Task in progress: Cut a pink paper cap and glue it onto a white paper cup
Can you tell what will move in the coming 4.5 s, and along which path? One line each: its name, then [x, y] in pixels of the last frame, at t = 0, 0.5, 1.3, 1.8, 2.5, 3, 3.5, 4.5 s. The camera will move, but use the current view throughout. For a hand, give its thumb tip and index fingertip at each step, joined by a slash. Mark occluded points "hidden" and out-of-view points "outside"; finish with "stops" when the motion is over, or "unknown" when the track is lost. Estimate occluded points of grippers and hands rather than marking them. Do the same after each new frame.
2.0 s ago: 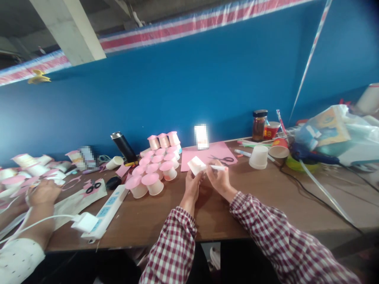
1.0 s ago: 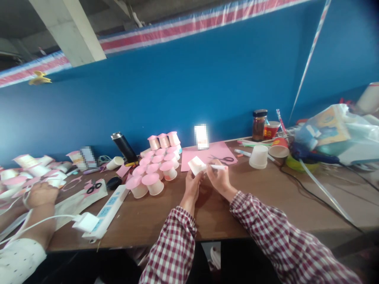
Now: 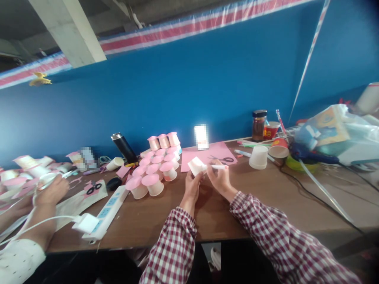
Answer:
white paper cup: [197, 166] [197, 166] [197, 164] [195, 165] [194, 166] [192, 164] [189, 161] [193, 165]
white marker pen: [218, 166] [218, 168] [216, 165] [212, 168] [211, 169] [213, 168] [211, 170] [208, 171]
left hand: [202, 171]/[200, 167] [203, 171]/[200, 168] [199, 170]/[196, 166] [196, 170]/[197, 165] [192, 170]/[194, 166] [184, 167]/[193, 165] [185, 167]/[190, 165] [185, 168]/[195, 163]
right hand: [208, 165]/[208, 167] [208, 166]/[207, 168] [210, 162]/[208, 158] [207, 164]/[205, 160] [205, 166]/[203, 162] [208, 164]/[205, 161] [207, 165]/[204, 162] [198, 176]/[200, 163]

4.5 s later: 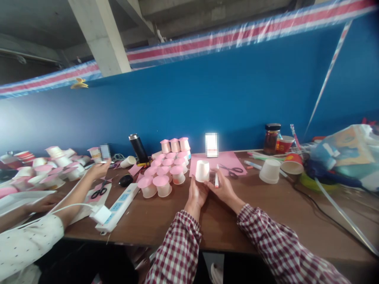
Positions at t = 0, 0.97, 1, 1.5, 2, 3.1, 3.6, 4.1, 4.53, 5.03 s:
white paper cup: [203, 171] [209, 174] [209, 174] [225, 158] [237, 150] [211, 170] [205, 170] [206, 172] [209, 177] [207, 177]
white marker pen: [217, 179] [221, 175] [221, 175] [235, 159] [247, 145] [225, 169] [234, 159] [245, 160] [245, 165] [245, 162]
left hand: [195, 173]/[204, 170] [201, 174]/[209, 171] [200, 174]/[209, 171] [201, 175]/[205, 175] [215, 178]/[215, 177] [203, 173]/[204, 173] [198, 173]/[198, 174] [199, 175]/[200, 175] [202, 179]/[205, 177] [198, 174]/[201, 177]
right hand: [207, 182]/[210, 170] [212, 176]/[217, 165] [212, 176]/[217, 165] [225, 158]/[232, 151] [235, 149]/[242, 144] [216, 176]/[220, 160] [233, 168]/[227, 163] [247, 165]/[247, 165] [252, 171]/[249, 170] [251, 168]/[247, 167]

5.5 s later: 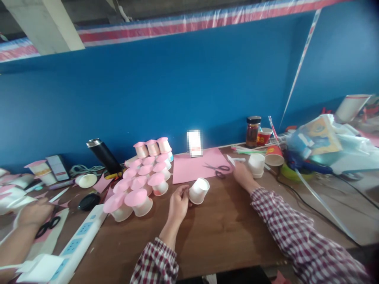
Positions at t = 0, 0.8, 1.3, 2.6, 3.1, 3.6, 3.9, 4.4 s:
white marker pen: [226, 167] [214, 189] [207, 199] [222, 235] [224, 219] [233, 173] [236, 161] hidden
small red marker cap: hidden [204, 198] [191, 204] [205, 229] [214, 215] [226, 165] [233, 157] hidden
left hand: [190, 190]/[190, 187] [203, 205]/[200, 198] [190, 204]/[190, 201] [212, 225]/[211, 231] [206, 202]/[215, 218] [189, 178]/[192, 176] [191, 182]/[184, 174] [187, 181]/[186, 176]

